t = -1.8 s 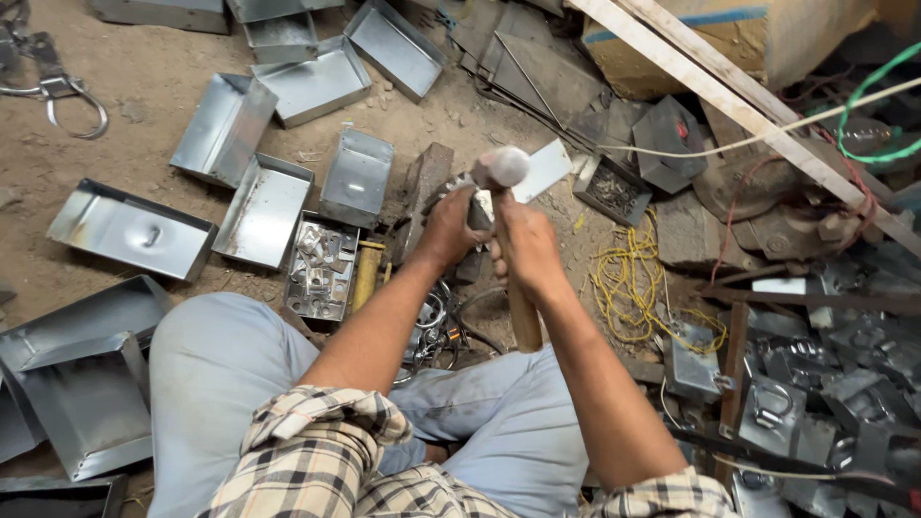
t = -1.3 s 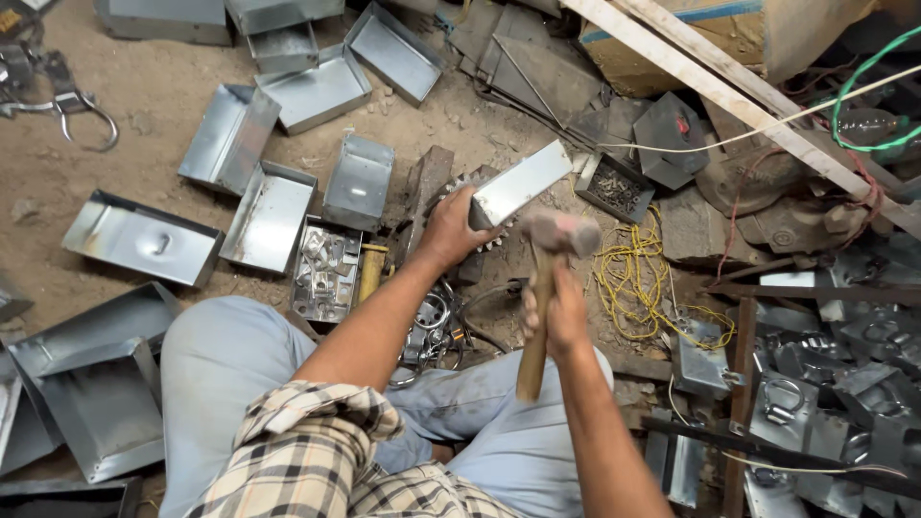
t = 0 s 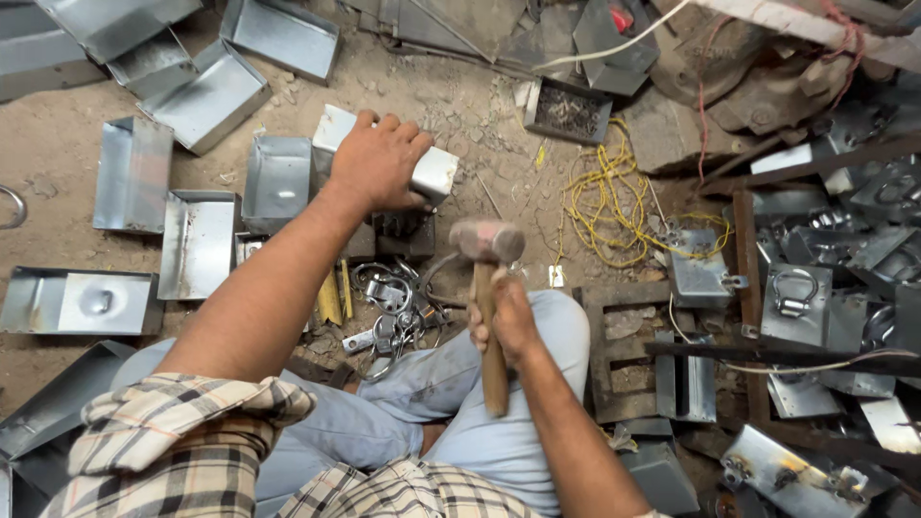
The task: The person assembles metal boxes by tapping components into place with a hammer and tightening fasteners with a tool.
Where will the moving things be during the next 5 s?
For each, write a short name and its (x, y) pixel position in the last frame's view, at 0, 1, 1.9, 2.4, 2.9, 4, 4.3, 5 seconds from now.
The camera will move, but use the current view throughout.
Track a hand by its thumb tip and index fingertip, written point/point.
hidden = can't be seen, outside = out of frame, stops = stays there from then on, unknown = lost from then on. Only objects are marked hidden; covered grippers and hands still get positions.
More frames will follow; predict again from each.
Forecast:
wooden-handled hammer: (488, 299) (486, 237) (480, 223) (515, 330) (512, 324) (509, 327) (505, 328) (486, 256)
open rectangular sheet-metal box: (386, 154) (380, 152) (379, 155) (374, 163) (463, 266) (452, 258) (384, 180) (380, 173)
left hand: (421, 212)/(421, 146) (403, 214)/(414, 158) (396, 214)/(411, 161) (393, 213)/(406, 171) (446, 307)/(412, 257) (452, 311)/(417, 252) (415, 213)/(422, 176) (408, 220)/(421, 164)
right hand: (502, 269)/(477, 293) (499, 211)/(474, 240) (489, 192)/(466, 221) (535, 292)/(503, 318) (528, 278)/(499, 306) (527, 285)/(496, 312) (527, 293)/(491, 319) (499, 218)/(475, 244)

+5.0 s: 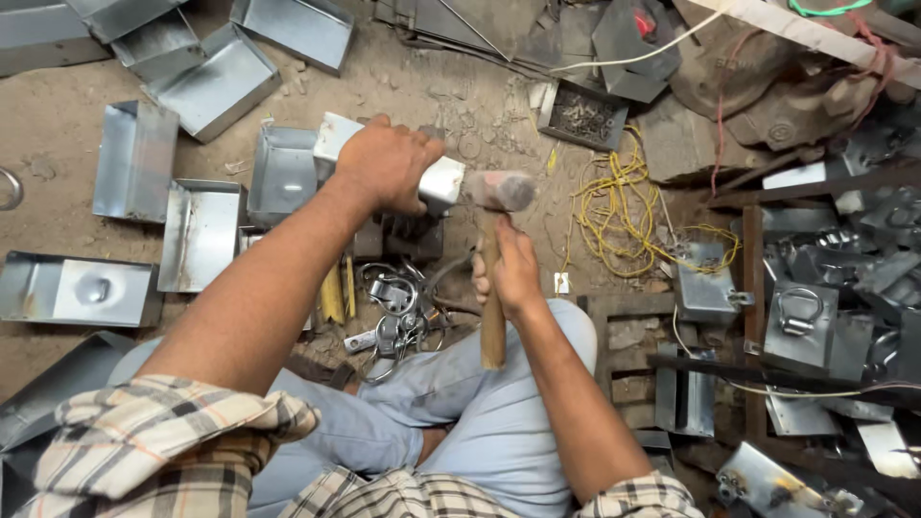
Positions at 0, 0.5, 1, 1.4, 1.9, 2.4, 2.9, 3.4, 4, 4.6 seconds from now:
wooden-handled hammer: (494, 252) (553, 290) (593, 512) (584, 494) (584, 440) (583, 470) (656, 450) (566, 390) stops
open rectangular sheet-metal box: (389, 161) (388, 157) (392, 201) (452, 301) (469, 347) (414, 216) (432, 178) (420, 174) (420, 184) (423, 188)
left hand: (416, 210)/(431, 153) (412, 204)/(428, 153) (387, 248)/(412, 214) (404, 341)/(424, 337) (424, 402)/(434, 413) (409, 249)/(423, 235) (399, 209)/(406, 206) (414, 231)/(367, 190) (391, 226)/(375, 193) (398, 225)/(373, 198)
right hand: (509, 214)/(483, 238) (570, 256)/(541, 281) (578, 482)/(585, 508) (564, 454)/(574, 470) (569, 415)/(580, 416) (568, 414)/(570, 412) (656, 431)/(638, 429) (570, 383)/(550, 378) (579, 375)/(556, 377) (581, 373)/(559, 378)

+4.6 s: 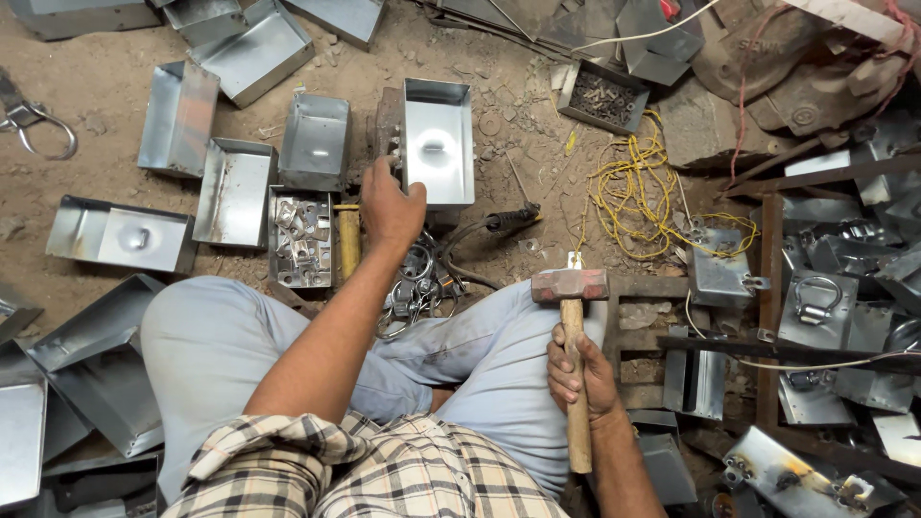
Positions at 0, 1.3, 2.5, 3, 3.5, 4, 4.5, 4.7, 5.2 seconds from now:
wooden-handled hammer: (574, 350) (578, 345) (584, 341) (585, 341) (586, 341) (584, 340) (618, 348) (663, 332) hidden
chrome ring-handle latch: hidden hidden hidden hidden hidden hidden hidden (386, 296) (350, 342)
left hand: (412, 183)/(389, 155) (293, 231)/(289, 223) (266, 219)/(272, 214) (269, 221)/(275, 214) (271, 223)/(276, 216) (367, 272)/(367, 261) (404, 324)/(396, 309) (396, 307)/(388, 292) (296, 313)/(320, 318)
right hand: (583, 334)/(561, 339) (593, 326)/(564, 337) (601, 319)/(569, 334) (603, 318)/(570, 333) (604, 319)/(570, 333) (603, 317)/(570, 333) (651, 345)/(606, 341) (655, 319)/(649, 328) (584, 310)/(588, 306)

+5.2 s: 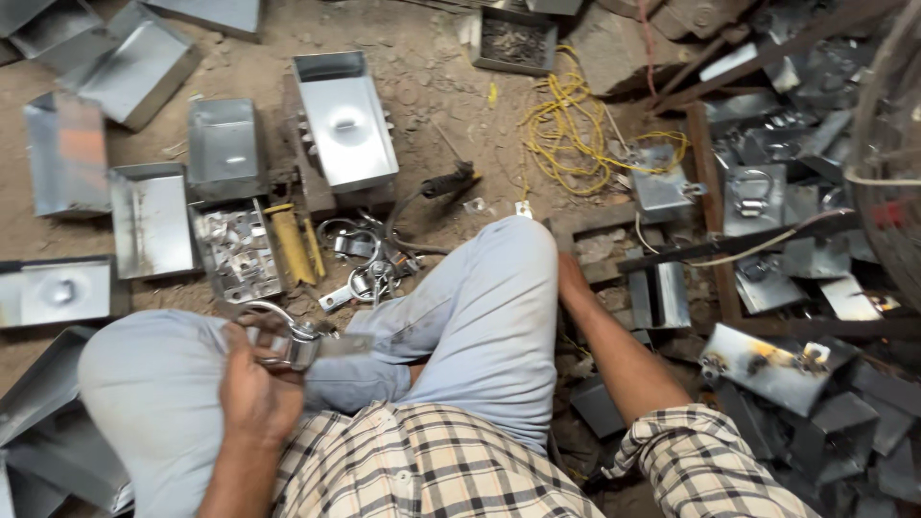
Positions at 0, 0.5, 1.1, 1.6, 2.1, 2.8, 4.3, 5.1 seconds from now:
chrome ring-handle latch: (292, 342) (340, 365) (217, 294) (229, 288) (225, 279) (191, 316) (278, 263) (254, 254)
steel open-ended wrench: hidden hidden hidden hidden hidden hidden (619, 233) (293, 279)
left hand: (226, 327)/(255, 327) (312, 338)/(329, 338) (191, 265)/(207, 260) (191, 263)/(212, 258) (200, 249)/(224, 246) (189, 288)/(191, 310) (221, 244)/(263, 244) (194, 243)/(239, 254)
right hand: (533, 262)/(537, 257) (535, 259)/(544, 250) (492, 237)/(496, 234) (475, 236)/(485, 234) (564, 221)/(557, 224) (601, 323)/(596, 321) (622, 224)/(612, 222) (300, 293)/(291, 263)

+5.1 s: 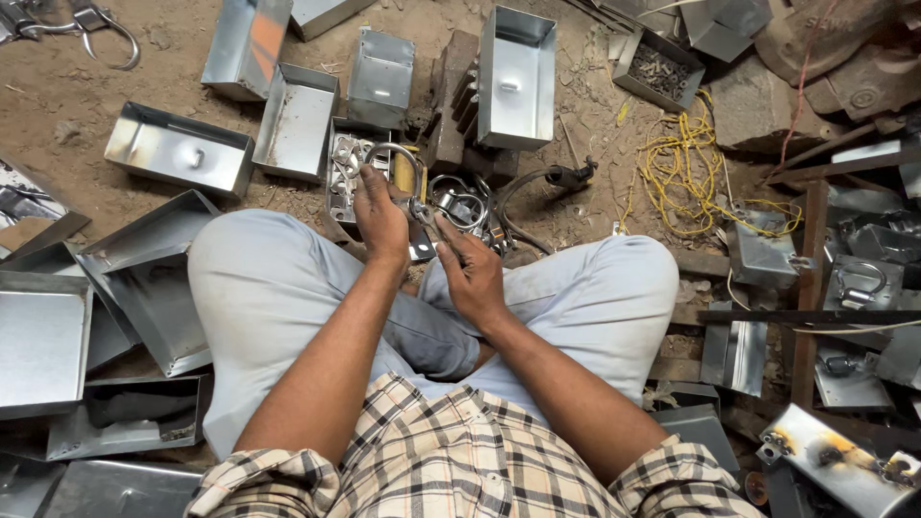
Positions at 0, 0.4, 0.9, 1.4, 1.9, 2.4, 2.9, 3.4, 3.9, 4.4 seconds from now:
chrome ring-handle latch: (404, 197) (404, 201) (404, 202) (400, 201) (402, 204) (407, 205) (425, 209) (445, 236) (409, 208) (416, 210)
steel open-ended wrench: (437, 232) (438, 230) (437, 236) (457, 225) (434, 236) (436, 239) (456, 235) (479, 239) (457, 249) (439, 242)
left hand: (362, 169)/(390, 193) (359, 172)/(389, 189) (366, 176)/(389, 185) (357, 172)/(382, 189) (355, 168)/(387, 190) (356, 164)/(391, 196) (382, 160)/(411, 192) (437, 180)/(457, 214) (359, 163)/(391, 191) (367, 172)/(404, 198)
right hand: (440, 247)/(440, 216) (445, 240)/(445, 212) (433, 254)/(433, 216) (453, 240)/(453, 212) (437, 250)/(436, 221) (439, 251)/(437, 228) (459, 237)/(466, 248) (473, 247)/(499, 235) (470, 236)/(471, 256) (450, 244)/(450, 273)

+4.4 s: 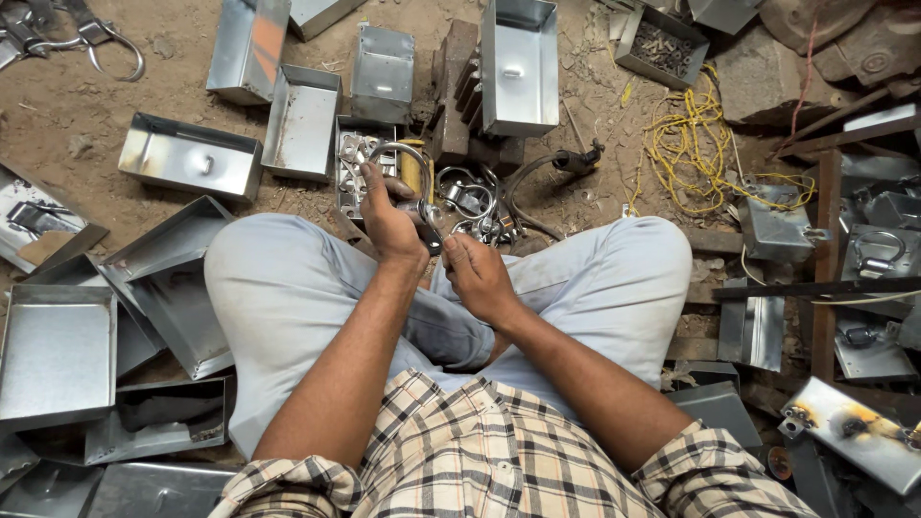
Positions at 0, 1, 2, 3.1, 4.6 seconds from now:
chrome ring-handle latch: (413, 206) (432, 202) (473, 227) (421, 223) (406, 203)
steel open-ended wrench: (437, 237) (494, 225) (508, 220) (447, 254) (558, 203)
left hand: (361, 170)/(400, 194) (395, 172)/(419, 160) (455, 202)/(452, 177) (366, 179)/(414, 192) (366, 170)/(406, 181)
right hand: (449, 239)/(450, 268) (489, 245)/(490, 248) (479, 245)/(484, 250) (452, 269)/(450, 241) (552, 238)/(531, 229)

